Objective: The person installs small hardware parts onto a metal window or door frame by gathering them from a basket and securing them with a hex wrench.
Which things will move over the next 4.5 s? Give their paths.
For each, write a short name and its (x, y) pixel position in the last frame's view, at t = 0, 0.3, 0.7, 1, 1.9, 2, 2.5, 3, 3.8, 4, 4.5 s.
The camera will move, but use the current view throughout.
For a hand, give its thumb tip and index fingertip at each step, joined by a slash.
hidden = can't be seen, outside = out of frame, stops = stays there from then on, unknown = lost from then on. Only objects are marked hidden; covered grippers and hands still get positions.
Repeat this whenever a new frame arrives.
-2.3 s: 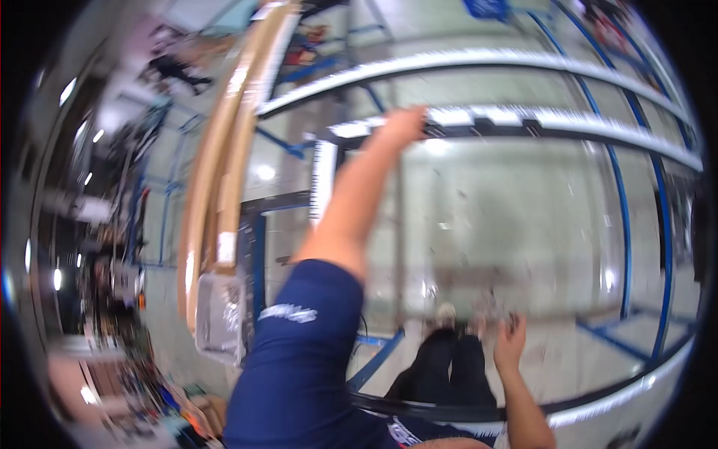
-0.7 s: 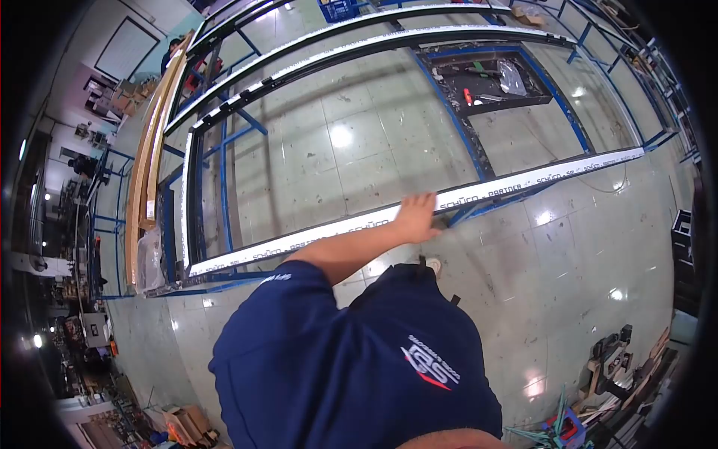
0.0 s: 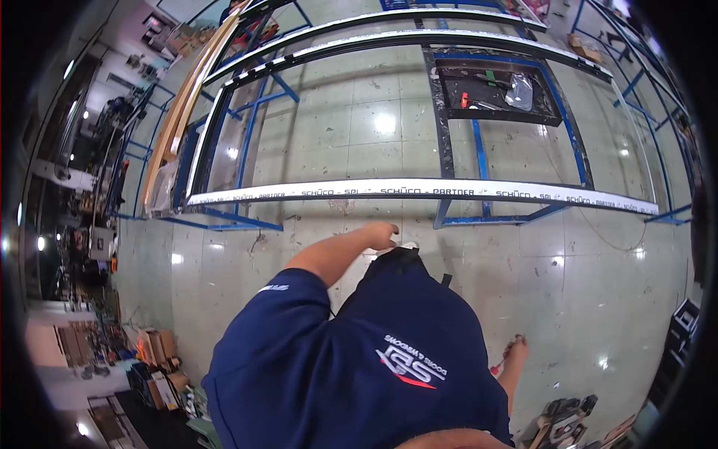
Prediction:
red-handled hex wrench: (499, 365) (527, 348) hidden hidden hidden hidden hidden hidden hidden hidden (662, 293)
left hand: (394, 246)/(396, 233) (358, 172)/(356, 166) (300, 75)/(289, 74) (300, 64)/(283, 66) (343, 126)/(335, 124) (383, 160)/(380, 162) (448, 204)/(437, 182) (441, 201)/(436, 176) (629, 226)/(638, 204) (629, 219)/(637, 199) (629, 217)/(627, 198)
right hand: (519, 336)/(516, 334) (533, 339)/(530, 337) (484, 292)/(482, 294) (487, 333)/(492, 331) (443, 323)/(440, 326) (442, 335)/(438, 337) (466, 378)/(466, 380) (519, 339)/(516, 337) (558, 359)/(554, 359) (568, 369)/(565, 370) (665, 278)/(663, 277)

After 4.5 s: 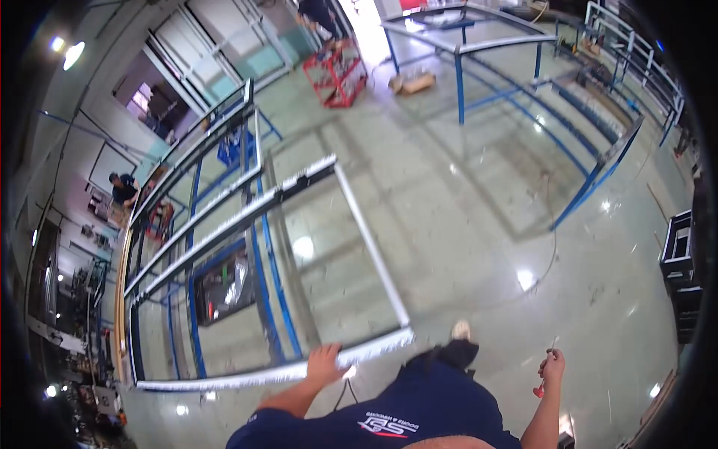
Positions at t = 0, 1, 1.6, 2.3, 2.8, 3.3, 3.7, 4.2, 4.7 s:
red-handled hex wrench: (543, 381) (529, 178) (464, 130) (406, 98) (312, 91) (317, 79) (320, 72) hidden hidden
left hand: (349, 367)/(340, 347) (384, 279)/(360, 280) (328, 167)/(320, 187) (323, 175)/(319, 190) (271, 128)/(259, 134) (258, 70)/(255, 67) (274, 72)/(274, 74) (258, 64)/(258, 65) (254, 96)/(253, 101)
right hand: (548, 354)/(546, 354) (507, 171)/(506, 174) (487, 144)/(487, 144) (390, 101)/(392, 104) (315, 89)/(316, 92) (356, 85)/(357, 87) (320, 71)/(322, 72) (307, 68)/(307, 70) (288, 60)/(290, 61)

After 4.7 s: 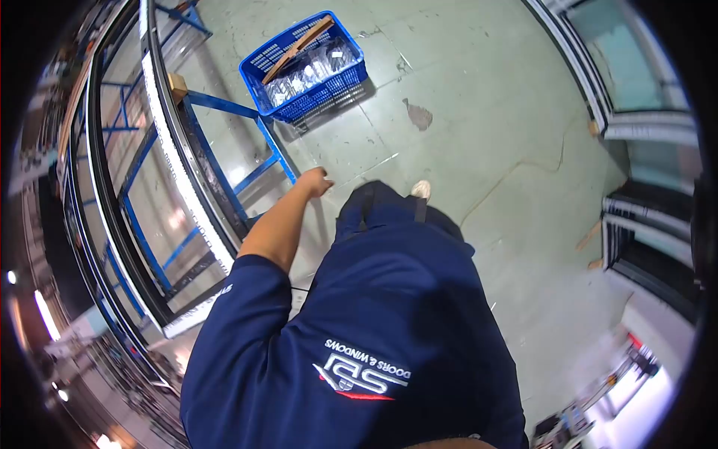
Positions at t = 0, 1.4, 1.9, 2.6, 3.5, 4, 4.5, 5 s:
left hand: (333, 183)/(325, 174) (384, 8)/(387, 23) outside outside/(415, 2) (366, 22)/(365, 28) (308, 88)/(307, 99) (300, 82)/(296, 97) (300, 95)/(292, 106)
right hand: (483, 298)/(479, 301) outside outside outside outside (300, 84)/(286, 91) (296, 90)/(286, 96) (283, 98)/(275, 106)

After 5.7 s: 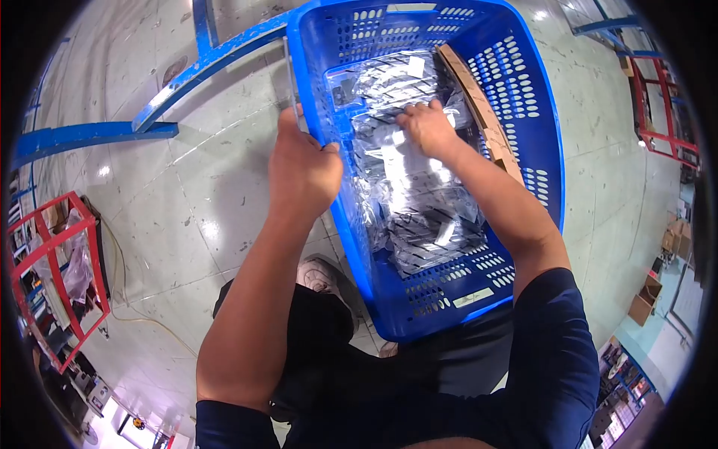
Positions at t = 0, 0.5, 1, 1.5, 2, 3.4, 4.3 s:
striped plastic hardware bag: (395, 76) (398, 80) (418, 88) (421, 110) (401, 116) (403, 123) (415, 98)
left hand: (331, 148)/(303, 114) (334, 146)/(307, 112) (329, 143)/(305, 109) (328, 135)/(307, 105) (330, 135)/(311, 103) (330, 137)/(306, 113) (326, 130)/(303, 105)
right hand: (412, 130)/(403, 122) (391, 92)/(379, 70) (394, 90)/(389, 86) (420, 132)/(408, 113) (403, 83)/(403, 69) (420, 113)/(402, 87) (415, 81)/(410, 75)

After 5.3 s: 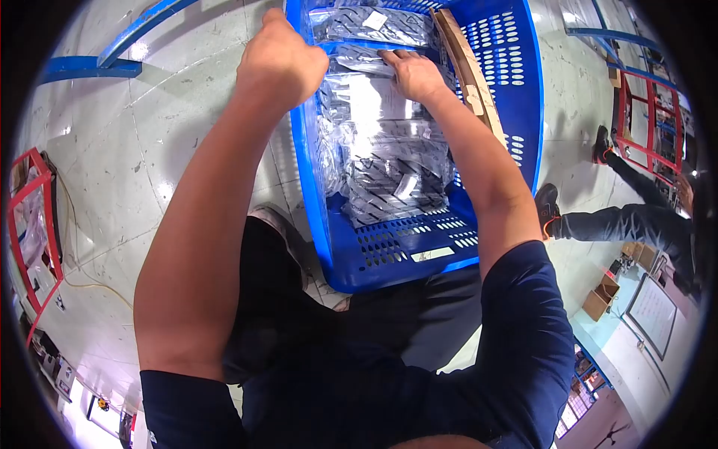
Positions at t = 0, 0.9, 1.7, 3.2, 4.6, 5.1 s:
striped plastic hardware bag: (368, 59) (375, 6) (377, 19) hidden hidden hidden
hardware bag with white leaflet: (376, 99) (376, 99) (378, 96) (375, 22) hidden hidden
striped plastic hardware bag: hidden (371, 63) (371, 63) (382, 50) (384, 73) hidden
striped hardware bag with white label: (395, 187) (395, 187) (395, 187) (395, 187) (395, 187) (387, 174)
right hand: (395, 79)/(383, 55) (397, 15)/(386, 6) (380, 100)/(362, 85) (385, 54)/(379, 43) unknown

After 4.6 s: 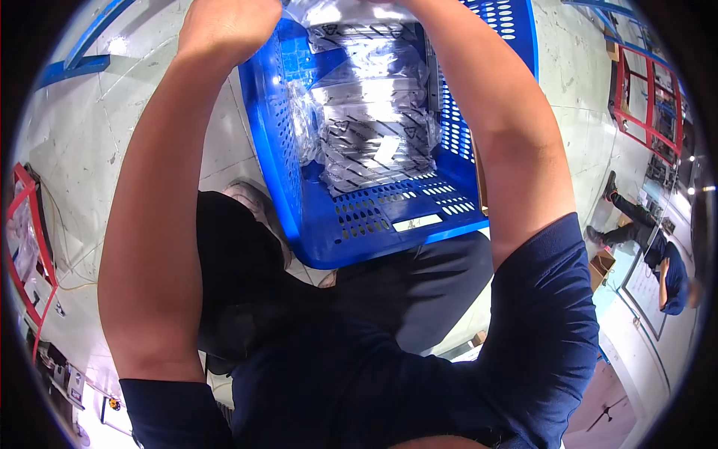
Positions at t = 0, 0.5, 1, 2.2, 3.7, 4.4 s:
striped hardware bag with white label: (376, 149) (365, 137) hidden (348, 35) stops
clear plastic parts bag: (370, 95) (370, 95) (370, 95) (370, 95) (372, 101) (353, 24)

